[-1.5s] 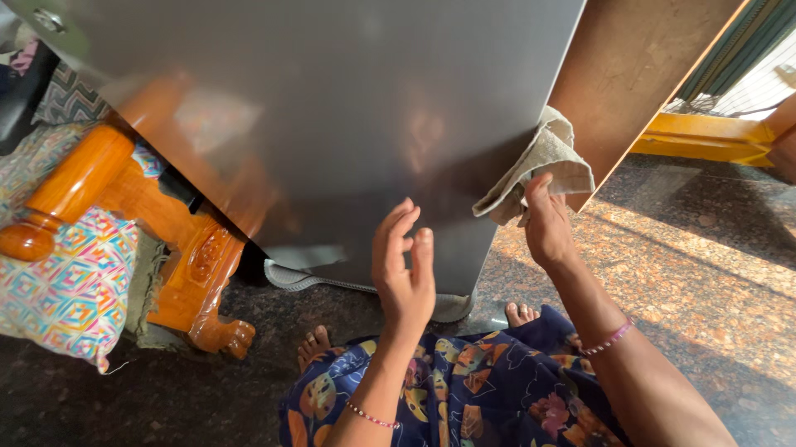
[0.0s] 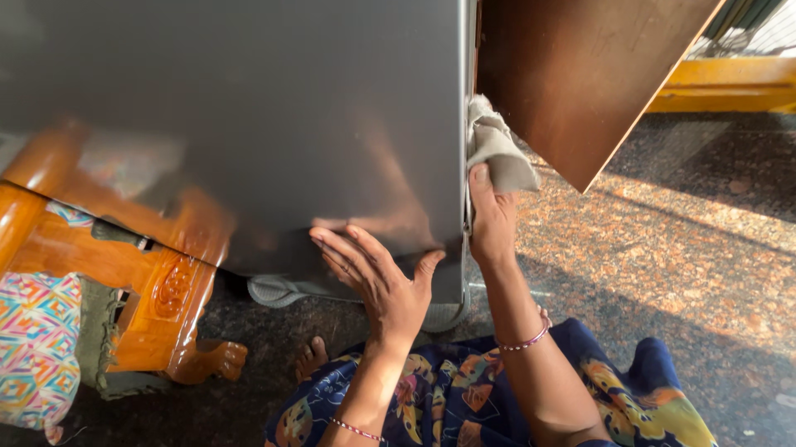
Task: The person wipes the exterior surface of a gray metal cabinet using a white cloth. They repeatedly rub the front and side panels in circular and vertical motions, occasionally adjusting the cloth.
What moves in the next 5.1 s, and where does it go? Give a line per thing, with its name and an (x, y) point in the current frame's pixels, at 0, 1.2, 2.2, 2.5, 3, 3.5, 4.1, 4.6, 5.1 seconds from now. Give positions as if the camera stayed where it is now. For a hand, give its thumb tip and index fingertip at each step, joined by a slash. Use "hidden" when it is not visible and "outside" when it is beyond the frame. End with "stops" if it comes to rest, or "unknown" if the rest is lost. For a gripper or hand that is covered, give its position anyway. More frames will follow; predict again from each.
white cleaning cloth: (498, 147) (473, 257) (496, 154) (494, 153) (533, 186) (487, 31) (485, 223) (506, 216) (498, 241)
left hand: (440, 254)/(347, 227) (429, 251)/(360, 225) (434, 266)/(371, 233) (434, 268)/(375, 235) (432, 274)/(398, 233) (423, 292)/(388, 248) (348, 300)/(337, 281) (289, 337)/(293, 324) (256, 361)/(273, 352)
right hand: (483, 173)/(467, 160) (456, 256)/(476, 243) (480, 166)/(467, 168) (482, 161)/(465, 166) (476, 202)/(484, 198) (512, 84)/outside (478, 242)/(471, 223) (498, 246)/(499, 221) (476, 271)/(494, 233)

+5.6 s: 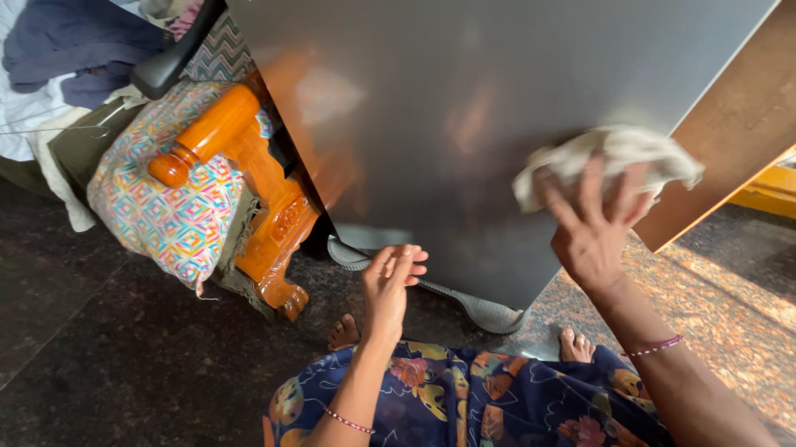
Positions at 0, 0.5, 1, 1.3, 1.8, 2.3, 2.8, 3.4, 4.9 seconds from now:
white cleaning cloth: (607, 161) (653, 110) (599, 115) (611, 199) (553, 274) (517, 306) (510, 191) (564, 188) (530, 176)
left hand: (409, 251)/(419, 249) (385, 262)/(395, 261) (386, 265)/(395, 264) (390, 265)/(399, 265) (398, 267)/(405, 267) (409, 273)/(413, 272) (418, 282)/(418, 278) (416, 287)/(415, 286) (416, 288)/(418, 285)
right hand: (566, 208)/(540, 183) (613, 164)/(600, 135) (579, 154)/(556, 125) (585, 203)/(633, 179) (542, 268)/(568, 233) (514, 296)/(523, 291) (536, 186)/(526, 178) (536, 216)/(537, 194) (499, 223)/(494, 181)

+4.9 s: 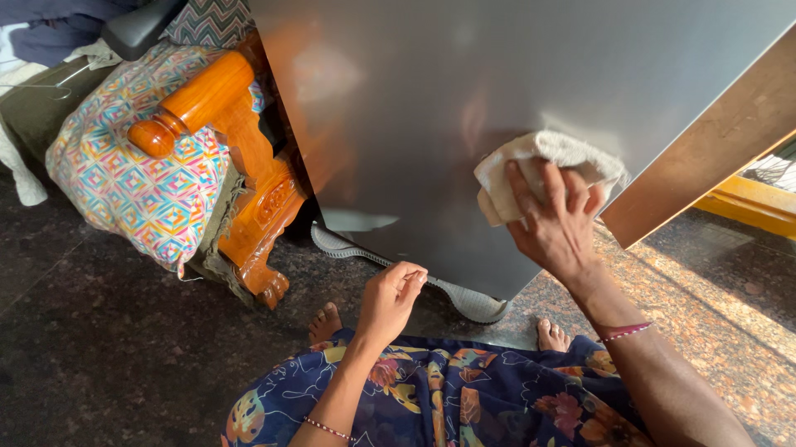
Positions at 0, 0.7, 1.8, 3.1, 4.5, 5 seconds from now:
white cleaning cloth: (545, 168) (619, 152) (614, 156) (620, 183) (582, 126) (469, 37)
left hand: (421, 276)/(423, 273) (418, 277)/(418, 273) (388, 300)/(365, 303) (302, 403)/(286, 384) (659, 177)/(649, 110) (541, 15)/outside
right hand: (509, 214)/(510, 171) (588, 191)/(587, 160) (591, 191)/(573, 162) (590, 229)/(575, 193) (653, 189)/(724, 151) (635, 179)/(705, 138)

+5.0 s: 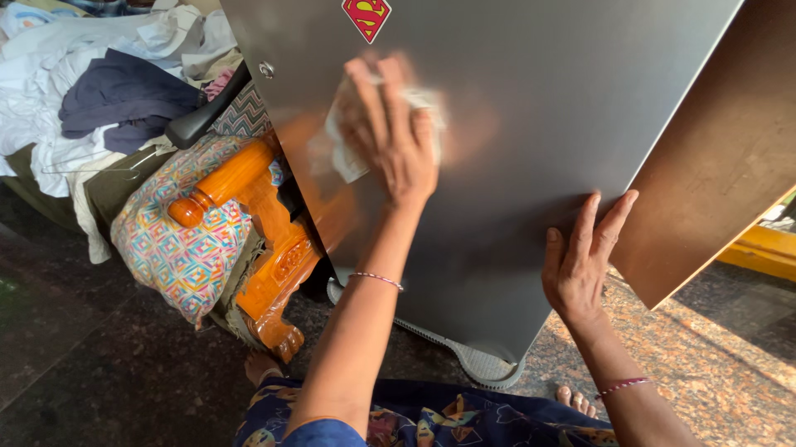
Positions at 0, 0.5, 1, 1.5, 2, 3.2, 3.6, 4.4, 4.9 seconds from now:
white cleaning cloth: (379, 124) (379, 48) (379, 222) (373, 222) (339, 204) (361, 269) (438, 315) (562, 66) (242, 43)
left hand: (436, 105)/(394, 60) (465, 71)/(439, 12) (374, 192)/(340, 185) (350, 191)/(317, 188) (320, 191)/(302, 200) (359, 262)/(351, 251) (429, 309)/(415, 299) (508, 89)/(585, 51) outside
right hand: (556, 227)/(596, 192) (544, 235)/(578, 195) (547, 231)/(587, 193) (541, 232)/(583, 193) (531, 233)/(575, 194) (559, 246)/(593, 210) (546, 246)/(567, 211) (540, 244)/(556, 215) (538, 253)/(556, 225)

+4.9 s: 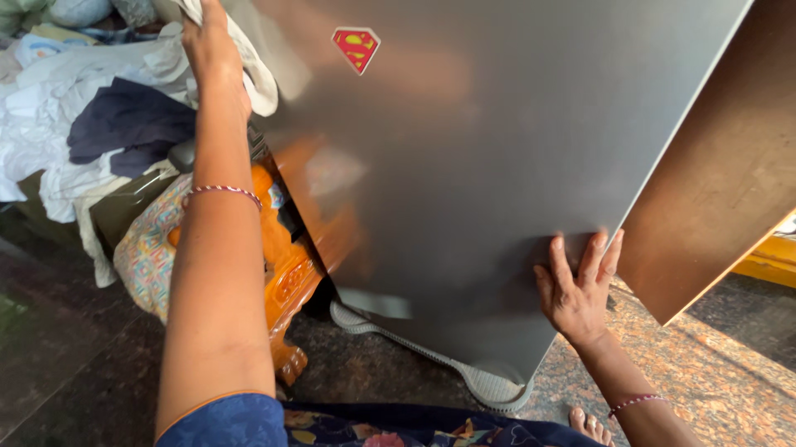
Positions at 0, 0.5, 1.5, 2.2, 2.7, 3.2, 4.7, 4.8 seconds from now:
white cleaning cloth: (246, 60) (335, 95) (570, 190) (556, 303) (664, 51) (555, 276) (538, 308) (559, 261)
right hand: (538, 262)/(554, 235) (537, 258)/(552, 229) (533, 225)/(587, 185) (552, 296)/(560, 305) (639, 80)/(638, 66) (551, 273)/(544, 267) (536, 301)/(523, 310) (554, 266)/(544, 272)

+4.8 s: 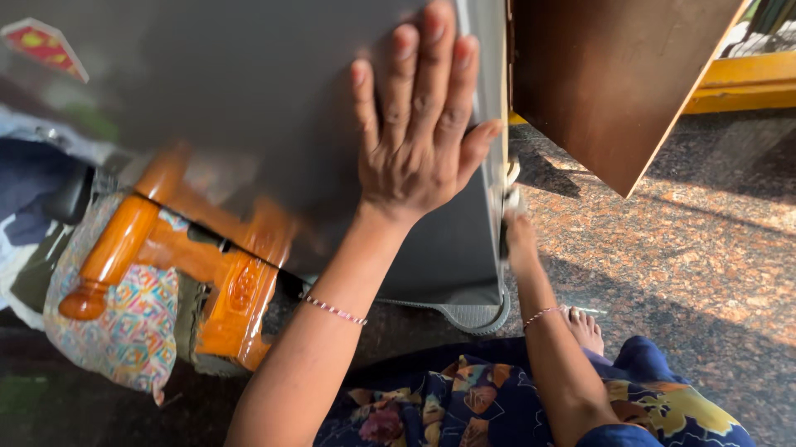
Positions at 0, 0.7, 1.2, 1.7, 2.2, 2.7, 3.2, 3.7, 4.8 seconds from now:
white cleaning cloth: (511, 202) (517, 270) (488, 212) (476, 212) (478, 214) (526, 266) (533, 212) (527, 252) (509, 167)
left hand: (491, 123)/(461, 46) (498, 121)/(475, 55) (512, 124)/(497, 46) (513, 128)/(492, 56) (507, 118)/(485, 48) (503, 121)/(479, 69) unknown
right hand: (507, 211)/(501, 219) (508, 264)/(508, 265) (475, 251)/(478, 223) (442, 267)/(427, 247) (455, 254)/(457, 229) (514, 278)/(508, 286) (519, 216)/(511, 238) (516, 257)/(512, 249) (511, 216)/(509, 173)

